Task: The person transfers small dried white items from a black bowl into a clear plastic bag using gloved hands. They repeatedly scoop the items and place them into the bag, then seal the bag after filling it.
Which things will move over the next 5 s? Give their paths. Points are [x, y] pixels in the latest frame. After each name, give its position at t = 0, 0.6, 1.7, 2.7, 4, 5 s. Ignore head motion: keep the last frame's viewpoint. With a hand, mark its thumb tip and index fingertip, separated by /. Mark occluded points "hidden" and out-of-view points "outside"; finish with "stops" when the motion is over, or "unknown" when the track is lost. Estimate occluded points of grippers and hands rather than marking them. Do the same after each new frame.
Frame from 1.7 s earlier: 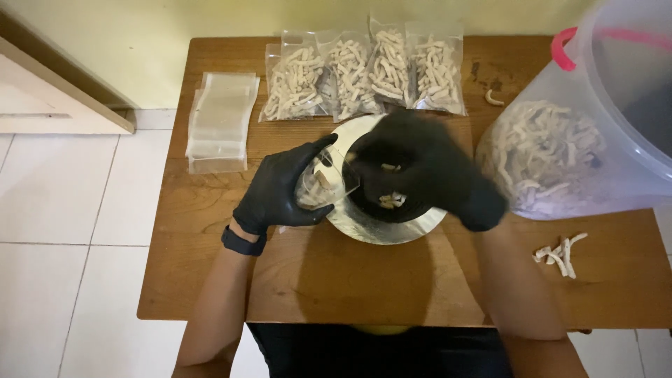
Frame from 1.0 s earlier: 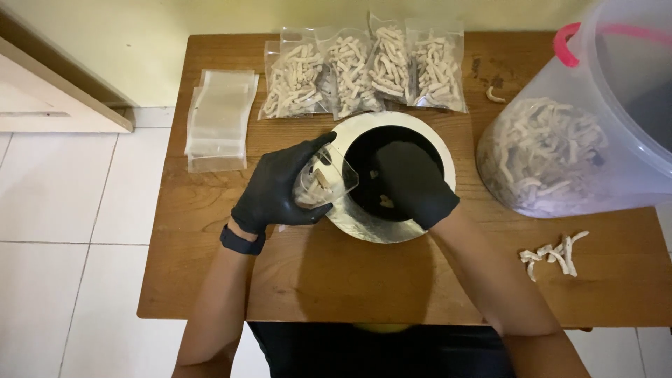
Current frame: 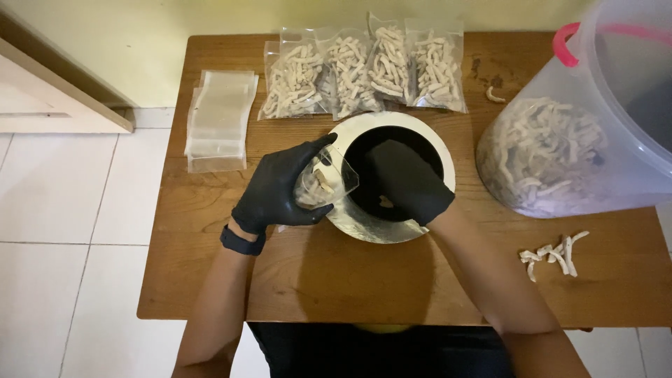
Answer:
right hand: [363, 171]/[366, 151] [356, 175]/[354, 146] [333, 190]/[333, 159] [384, 183]/[396, 165] [367, 194]/[380, 191] [356, 185]/[348, 152]

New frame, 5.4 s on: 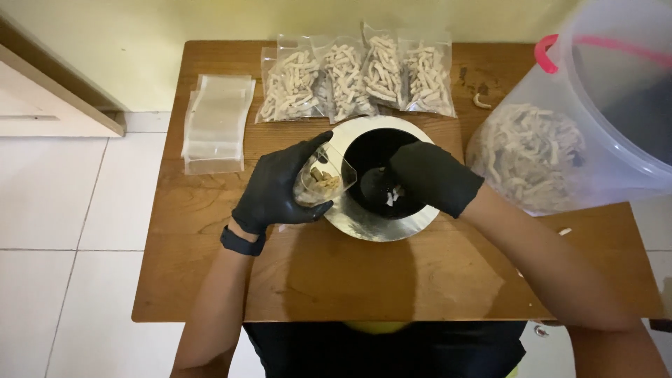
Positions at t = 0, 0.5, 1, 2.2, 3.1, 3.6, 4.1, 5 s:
clear plastic zip bag of dried white pieces: [322, 178] [322, 179] [322, 177] [322, 177] [297, 167] [276, 191] [280, 193] [401, 258]
left hand: [337, 206]/[326, 138] [337, 206]/[328, 139] [338, 204]/[328, 138] [336, 207]/[328, 138] [335, 178]/[299, 114] [226, 196]/[254, 108] [240, 185]/[263, 120] [377, 257]/[385, 240]
right hand: [397, 193]/[402, 178] [380, 189]/[392, 171] [366, 174]/[361, 147] [382, 172]/[381, 149] [314, 203]/[307, 174] [291, 196]/[296, 193] [297, 203]/[298, 196] [437, 286]/[417, 268]

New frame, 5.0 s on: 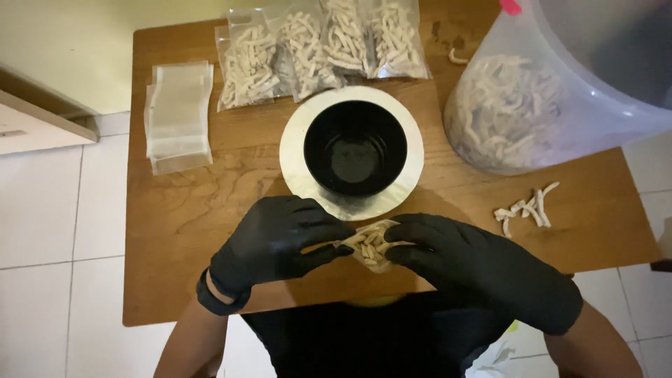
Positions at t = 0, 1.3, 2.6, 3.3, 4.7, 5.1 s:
clear plastic zip bag of dried white pieces: [372, 246] [364, 227] [360, 233] [356, 240] [306, 42] [306, 42]
left hand: [346, 247]/[352, 229] [352, 224]/[351, 216] [338, 238]/[342, 225] [339, 247]/[342, 235] [265, 97]/[279, 74] [373, 243]/[373, 214]
right hand: [412, 270]/[390, 254] [384, 227]/[388, 220] [385, 233]/[384, 222] [380, 240]/[384, 231] unknown

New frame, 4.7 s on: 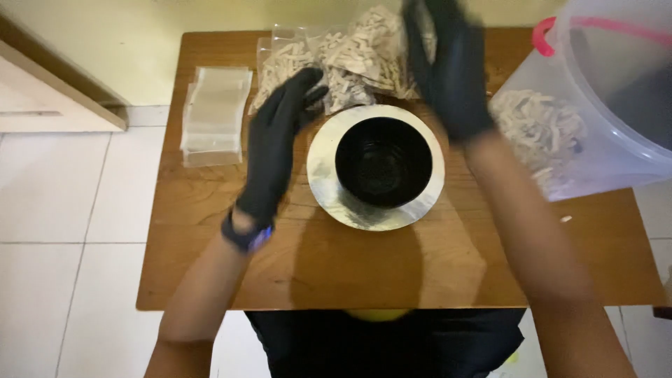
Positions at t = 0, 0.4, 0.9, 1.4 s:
left hand: [304, 98]/[318, 77] [394, 246]/[395, 218] [385, 229]/[405, 224] [383, 191]/[398, 166]

